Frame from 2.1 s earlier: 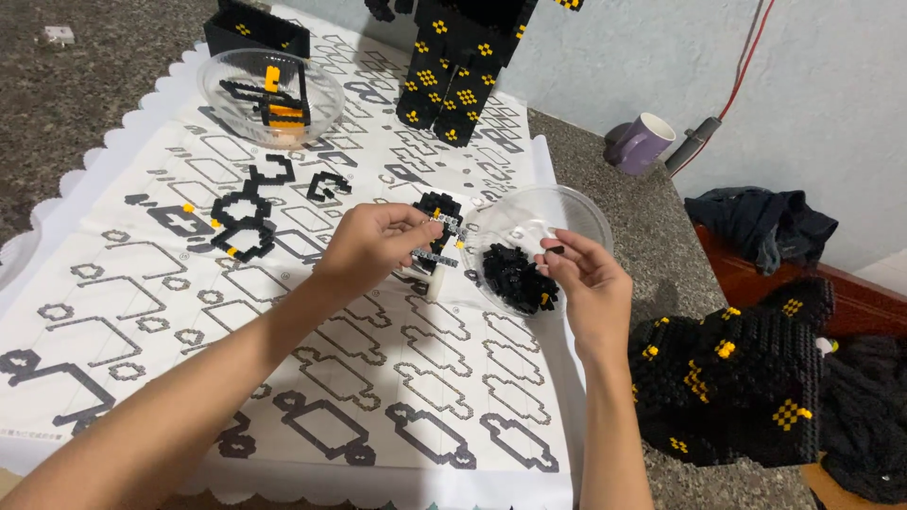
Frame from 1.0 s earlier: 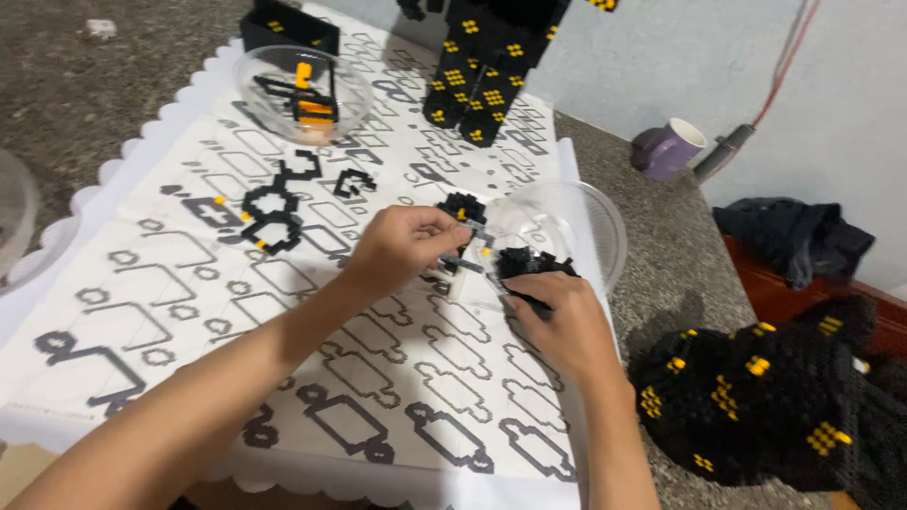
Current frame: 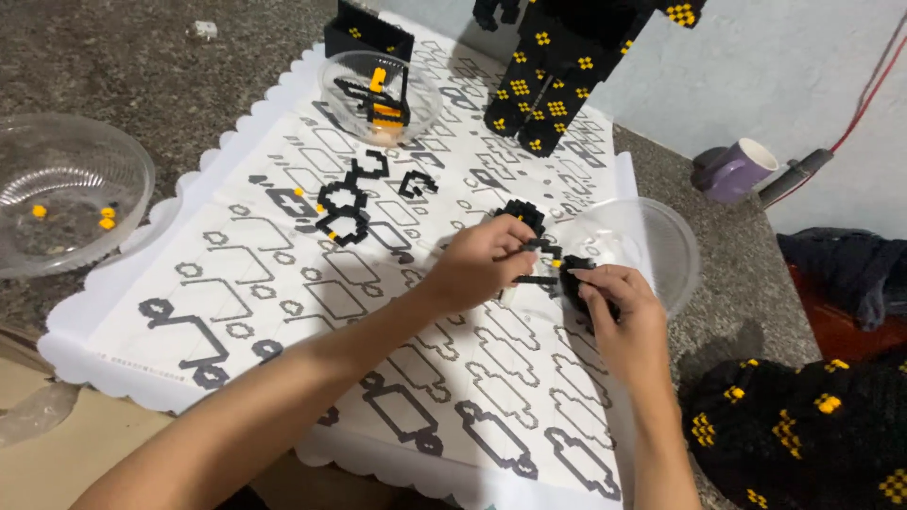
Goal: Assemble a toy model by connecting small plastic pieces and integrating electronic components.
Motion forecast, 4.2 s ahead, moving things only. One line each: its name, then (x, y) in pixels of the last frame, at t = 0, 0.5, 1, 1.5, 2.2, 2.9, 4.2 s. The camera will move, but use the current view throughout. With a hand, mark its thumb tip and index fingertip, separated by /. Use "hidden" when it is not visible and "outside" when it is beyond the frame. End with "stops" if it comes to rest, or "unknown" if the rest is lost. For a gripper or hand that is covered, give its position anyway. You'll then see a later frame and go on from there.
left hand: (534, 262)/(531, 243) (546, 264)/(546, 252) (552, 264)/(551, 248) (553, 272)/(552, 253) (552, 280)/(559, 266) (551, 270)/(554, 258) (546, 268)/(546, 260)
right hand: (590, 285)/(583, 273) (560, 295)/(562, 274) (550, 297)/(553, 275) (550, 291)/(551, 271) (543, 290)/(551, 277) (550, 292)/(546, 277) (548, 294)/(542, 271)

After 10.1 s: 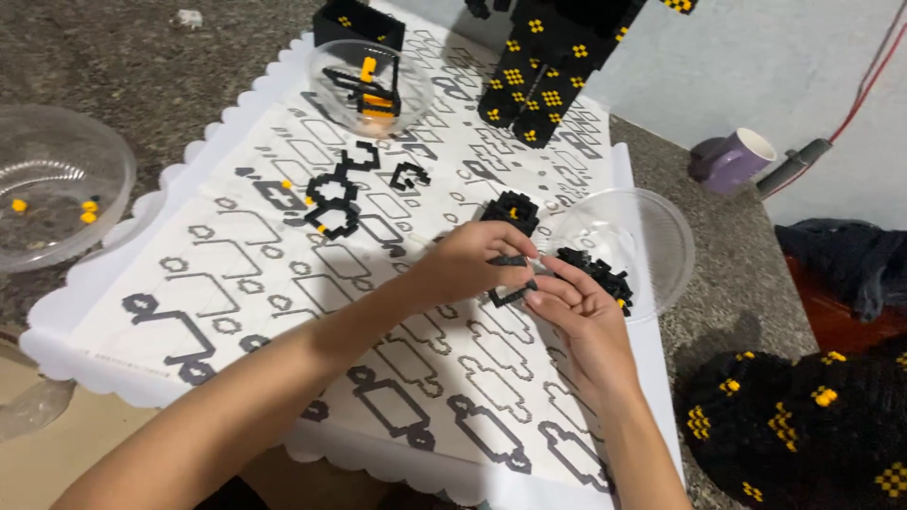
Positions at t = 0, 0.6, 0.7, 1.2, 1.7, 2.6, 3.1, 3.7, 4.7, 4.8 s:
small black brick ring with a yellow stud: (512, 280) (479, 327) (478, 326) (480, 319) (480, 315) stops
small white-headed mallet: hidden hidden hidden (504, 291) (526, 292) (517, 297) (502, 289) (502, 291) (524, 296) (505, 287)
left hand: (530, 273)/(531, 248) (498, 274)/(492, 272) (502, 273)/(495, 278) (497, 287)/(494, 293) (512, 289)/(513, 286) (511, 300)/(512, 298) (491, 293)/(489, 291) (497, 298)/(498, 292) (516, 294)/(511, 304) (500, 292)/(487, 300)
right hand: (527, 302)/(543, 262) (494, 340)/(494, 305) (487, 349)/(497, 313) (484, 340)/(513, 287) (487, 338)/(516, 286) (482, 338)/(508, 282) (481, 339)/(509, 279) (482, 338)/(508, 283) (481, 332)/(503, 289) (485, 332)/(504, 276)

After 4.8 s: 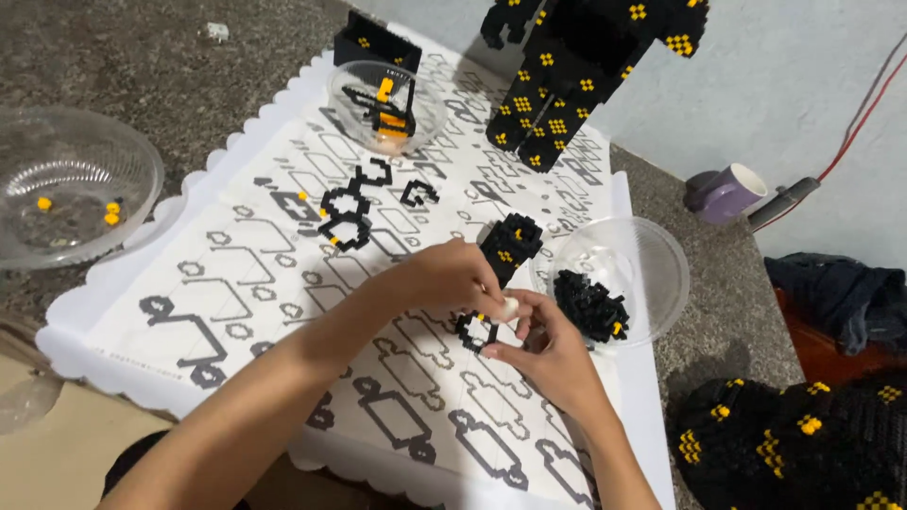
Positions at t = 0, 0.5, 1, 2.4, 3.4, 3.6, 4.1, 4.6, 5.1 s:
small black brick ring with a yellow stud: (478, 330) (475, 333) (490, 330) (539, 291) (528, 295) (529, 296) (534, 293) stops
left hand: (502, 313)/(489, 320) (515, 318)/(504, 316) (513, 277)/(500, 265) (533, 274)/(530, 276) (523, 287)/(523, 274) (524, 289)/(523, 275) (511, 284)/(518, 272) stops
right hand: (486, 350)/(506, 297) (484, 354)/(508, 311) (485, 360)/(503, 309) (556, 302)/(546, 310) (547, 303)/(538, 303) (548, 306)/(538, 307) (555, 303)/(544, 301) stops

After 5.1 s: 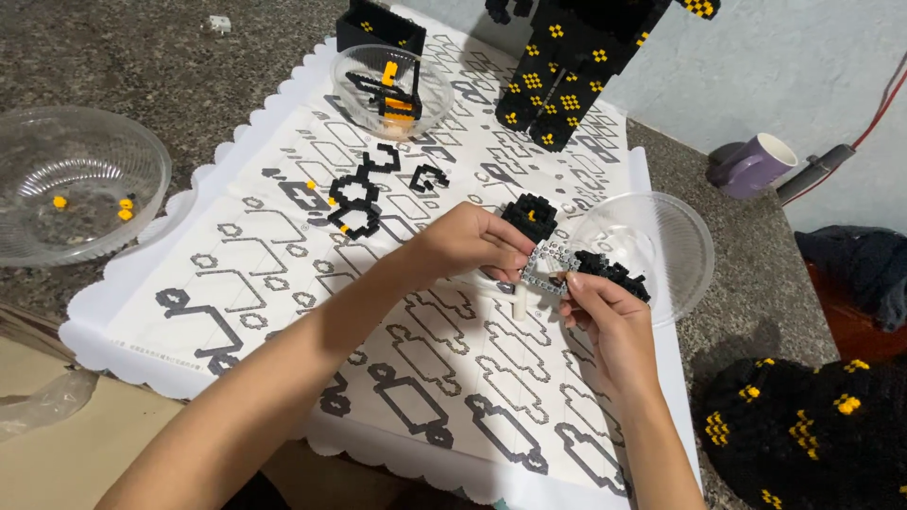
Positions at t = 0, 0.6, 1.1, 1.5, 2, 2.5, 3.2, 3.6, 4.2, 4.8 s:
small black brick ring with a yellow stud: (550, 266) (557, 260) (560, 263) (575, 261) (589, 257) (582, 258) (579, 259) stops
hollow black and yellow brick block: (530, 218) (530, 218) (530, 218) (530, 218) (525, 229) stops
left hand: (521, 264)/(530, 250) (526, 258)/(537, 247) (522, 264)/(537, 251) (510, 212)/(513, 199) (530, 246)/(528, 217) (525, 258)/(539, 200) (505, 264)/(529, 209) (507, 263)/(519, 210) stops
right hand: (573, 280)/(562, 280) (577, 272)/(565, 274) (583, 275)/(573, 275) (600, 270)/(587, 271) (610, 265)/(596, 266) (605, 266)/(591, 267) (599, 269)/(586, 270) (597, 268)/(585, 270) (595, 267)/(582, 269) (590, 267)/(577, 273)

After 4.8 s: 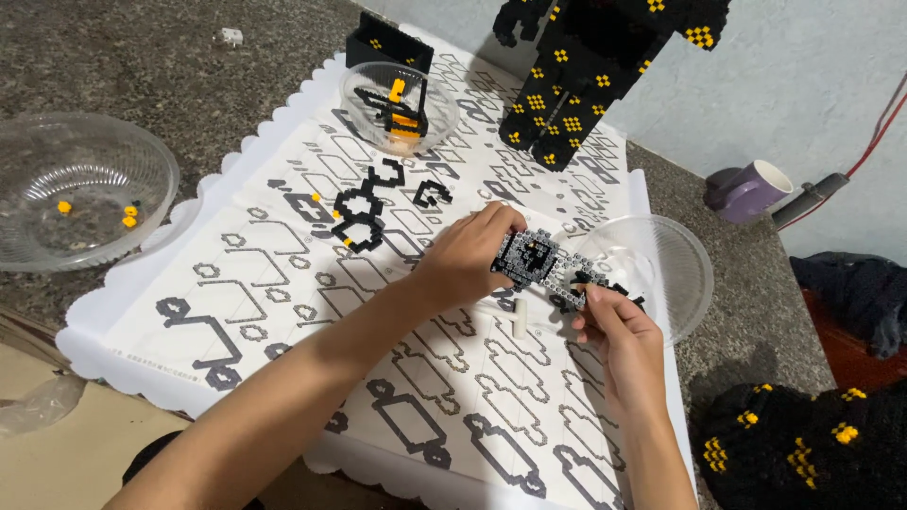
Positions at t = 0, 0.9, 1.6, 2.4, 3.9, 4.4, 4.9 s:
hollow black and yellow brick block: (526, 256) (525, 257) (523, 248) (525, 246) (536, 242) stops
left hand: (504, 281)/(520, 235) (506, 286)/(531, 237) (510, 264)/(526, 214) (540, 256)/(530, 244) (547, 264)/(542, 248) stops
right hand: (591, 290)/(578, 295) (587, 294)/(575, 293) (587, 292)/(575, 289) (584, 293)/(573, 291) (614, 300)/(620, 278) (640, 295)/(644, 271) (645, 291)/(660, 274)

